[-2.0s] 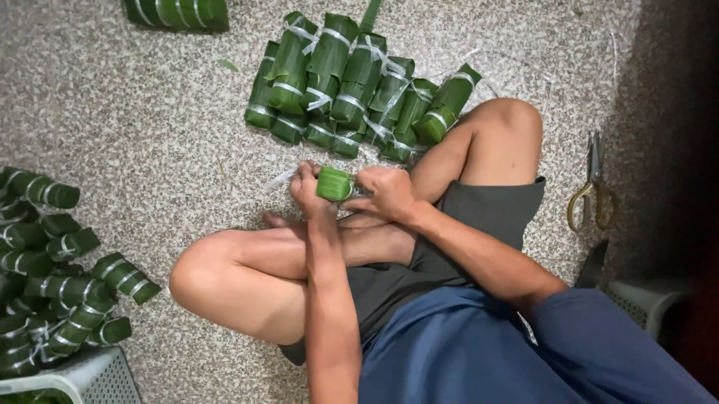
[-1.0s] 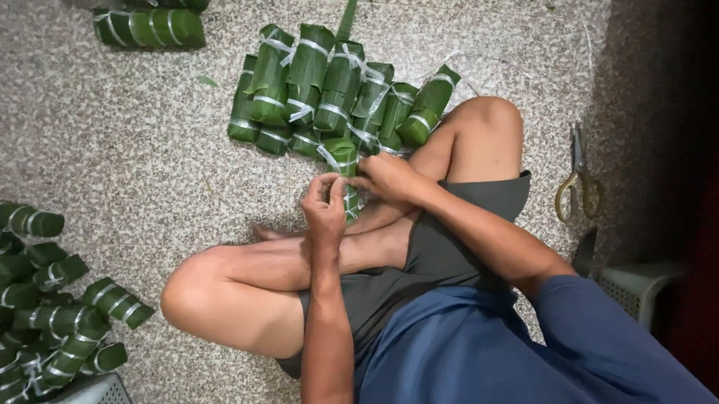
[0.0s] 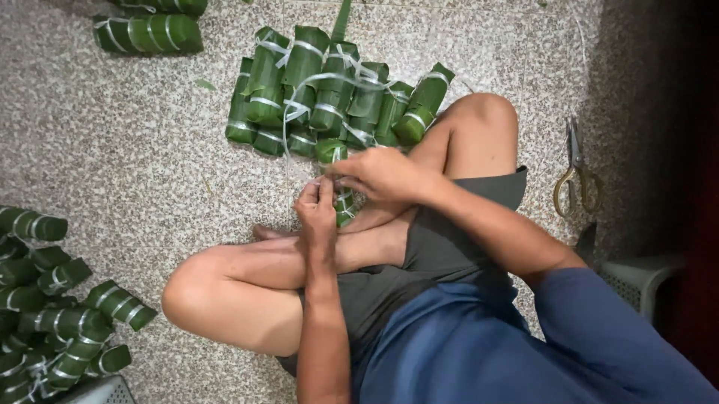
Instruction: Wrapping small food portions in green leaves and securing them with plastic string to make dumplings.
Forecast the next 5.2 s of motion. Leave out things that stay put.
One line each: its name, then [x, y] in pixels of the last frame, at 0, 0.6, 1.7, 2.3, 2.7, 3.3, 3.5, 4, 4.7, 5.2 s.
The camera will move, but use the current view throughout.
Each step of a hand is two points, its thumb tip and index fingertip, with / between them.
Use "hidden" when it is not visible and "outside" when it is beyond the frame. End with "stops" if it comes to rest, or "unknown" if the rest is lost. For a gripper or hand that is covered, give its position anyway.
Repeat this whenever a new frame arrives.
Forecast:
white plastic string: [290, 118] [324, 130] [334, 136] [345, 138] [350, 155] [332, 185] [334, 185] [333, 185] [322, 185] [340, 183]
left hand: [330, 177]/[336, 182] [336, 190]/[339, 193] [322, 190]/[317, 191] [346, 178]/[329, 174] [344, 186]/[347, 185] [331, 185]/[329, 183] [331, 186]/[330, 184] [334, 189]/[332, 180] [333, 190]/[331, 193] [329, 195]/[329, 197]
right hand: [344, 184]/[339, 177] [350, 172]/[347, 168] [358, 179]/[369, 176] [362, 185]/[371, 181] [342, 193]/[352, 196] [345, 187]/[346, 185] [342, 191]/[338, 184] [337, 190]/[344, 186] [338, 187]/[342, 189] [350, 174]/[360, 172]

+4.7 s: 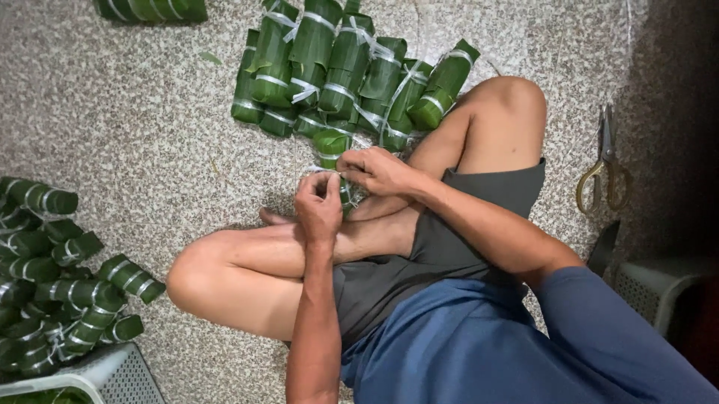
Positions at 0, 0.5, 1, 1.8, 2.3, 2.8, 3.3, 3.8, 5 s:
green leaf-wrapped roll: [338, 168] [337, 166] [324, 178] [324, 178] [324, 178] [324, 178] [324, 178] [326, 166] [187, 31]
gold-handled scissors: [606, 162] [606, 162] [606, 162] [611, 145] [377, 179] [513, 138] [599, 154] [612, 146] [612, 146]
white plastic string: [326, 171] [345, 168] [388, 160] [263, 112] [279, 122] [151, 136] [284, 290] [363, 197] [413, 177]
left hand: [338, 176]/[335, 179] [334, 181]/[333, 183] [359, 167]/[355, 162] [262, 175]/[273, 174] [289, 186]/[299, 188] [198, 212]/[195, 192] [339, 287]/[323, 294] [350, 199]/[345, 180] [284, 82]/[263, 79]
right hand: [343, 173]/[346, 175] [357, 160]/[367, 158] [586, 122]/[595, 118] [598, 175]/[603, 174] [399, 206]/[405, 164] [494, 140]/[520, 131] [585, 169]/[607, 173] [394, 195]/[377, 187] [449, 81]/[440, 90]

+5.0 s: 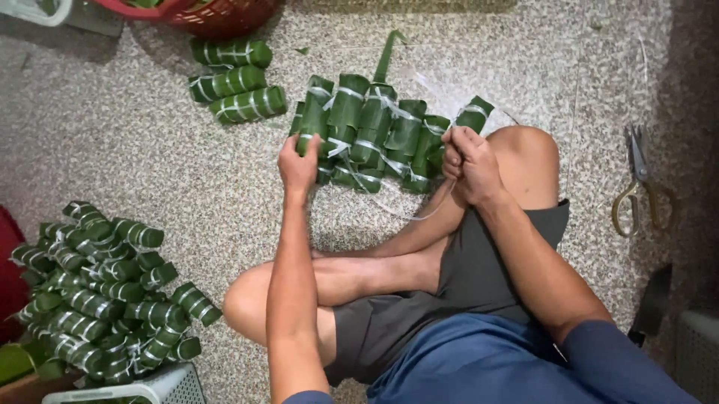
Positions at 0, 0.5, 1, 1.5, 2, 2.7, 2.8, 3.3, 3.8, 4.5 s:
green leaf-wrapped roll: [313, 117] [366, 180] [381, 188] [384, 210] [385, 221] [334, 200] [337, 200] [358, 211] [352, 219] [314, 220]
white plastic string: [427, 213] [382, 216] [353, 153] [351, 175] [345, 186] [372, 203] [376, 200] [388, 148] [375, 172] [362, 172]
left hand: [320, 138]/[305, 136] [344, 216]/[335, 188] [337, 210]/[349, 184] [370, 211]/[365, 205] [385, 234]/[376, 202] [314, 201]/[341, 188] [318, 202]/[343, 189] [341, 210]/[355, 190] [341, 231]/[344, 194] [290, 224]/[332, 211]
right hand: [455, 129]/[447, 137] [393, 169]/[385, 144] [369, 197]/[376, 165] [377, 198]/[374, 181] [385, 183]/[364, 178] [366, 213]/[366, 206] [367, 199]/[370, 196] [388, 159]/[386, 162] [379, 183]/[367, 182] [369, 194]/[367, 194]

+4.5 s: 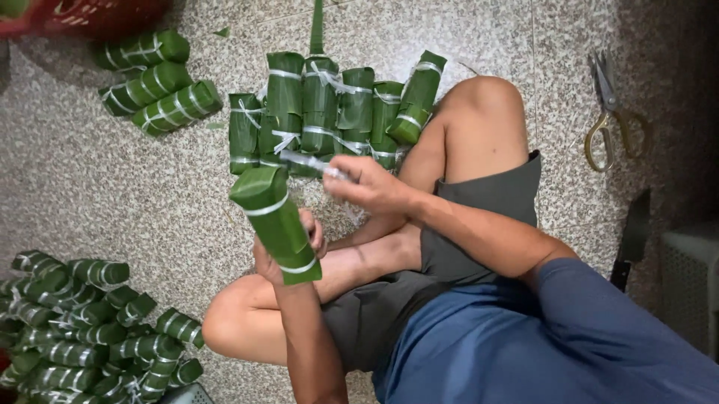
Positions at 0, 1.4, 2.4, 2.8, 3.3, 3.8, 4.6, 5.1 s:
green leaf-wrapped roll: [277, 224] [348, 233] [328, 222] [312, 212] [339, 230] [315, 208] [315, 186] [337, 186]
white plastic string: [315, 165] [315, 154] [361, 246] [354, 201] [312, 243] [362, 227] [382, 227] [377, 220]
left hand: [251, 238]/[294, 212] [322, 257]/[323, 183] [326, 234]/[322, 203] [316, 221]/[303, 203] [355, 229]/[339, 205] [291, 214]/[307, 199] [328, 206]/[298, 185] [328, 217]/[299, 185]
right hand: [327, 188]/[326, 188] [351, 183]/[336, 179] [374, 169]/[364, 184] [377, 208]/[381, 202] [337, 233]/[347, 221] [335, 213]/[326, 190] [332, 194]/[335, 192] [330, 193]/[335, 194]

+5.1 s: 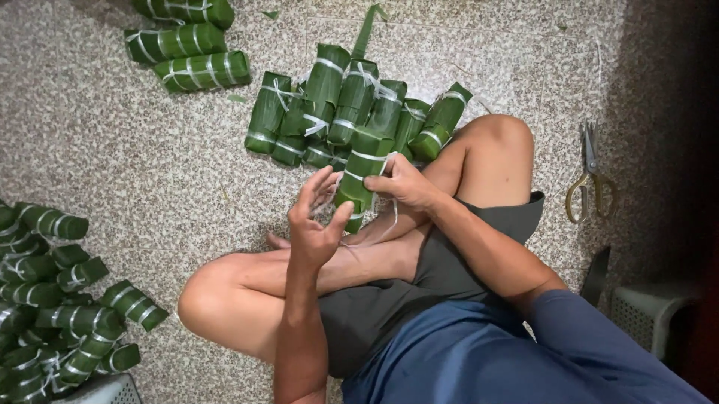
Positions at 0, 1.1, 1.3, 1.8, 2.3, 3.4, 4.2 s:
green leaf-wrapped roll: [362, 180] [345, 201] [355, 191] [355, 191] [363, 189] [368, 188] [370, 189]
white plastic string: [393, 219] [293, 190] [380, 221] [365, 191] [308, 222] [403, 223] [313, 179]
left hand: [352, 205]/[329, 168] [303, 181]/[316, 185] [334, 184]/[330, 185] [356, 185]/[355, 183] [353, 192]/[357, 189] [363, 191]/[367, 196] [352, 186]/[349, 185]
right hand: [354, 184]/[357, 187] [351, 211]/[369, 199] [358, 194]/[375, 192] [365, 193]/[383, 193] [334, 191]/[322, 202] [368, 187]/[359, 190] [367, 196]/[377, 210]

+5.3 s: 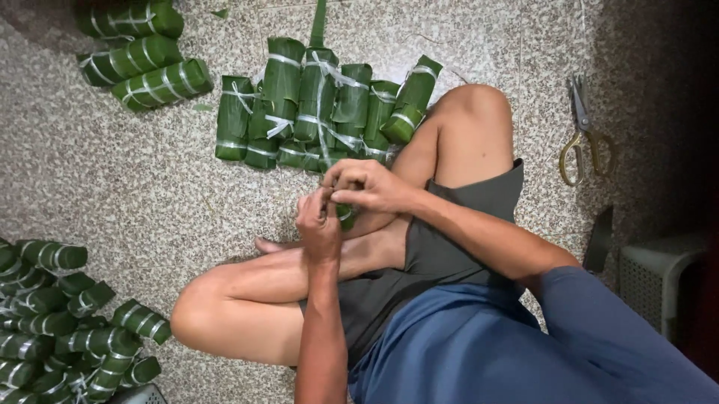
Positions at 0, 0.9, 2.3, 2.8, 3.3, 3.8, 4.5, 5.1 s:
green leaf-wrapped roll: [345, 194] [341, 189] [341, 188] [338, 181] [341, 194] stops
gold-handled scissors: [583, 131] [583, 131] [583, 131] [583, 131] [583, 131] [601, 140] [416, 184] [498, 91]
white plastic string: [326, 151] [318, 180] [331, 187] [337, 188] [303, 210] [288, 218] [293, 228] hidden
left hand: [338, 192]/[337, 194] [335, 194]/[319, 188] [340, 198]/[338, 196] [334, 201]/[332, 201] [281, 212]/[292, 205] [272, 230]/[269, 220] [292, 237]/[289, 232] [264, 207]/[267, 206]
right hand: [335, 199]/[342, 199] [336, 190]/[345, 187] [341, 196]/[347, 193] [346, 178]/[358, 173] [573, 123]/[592, 122] [588, 170]/[618, 148] [438, 198]/[429, 173] [491, 98]/[504, 96]

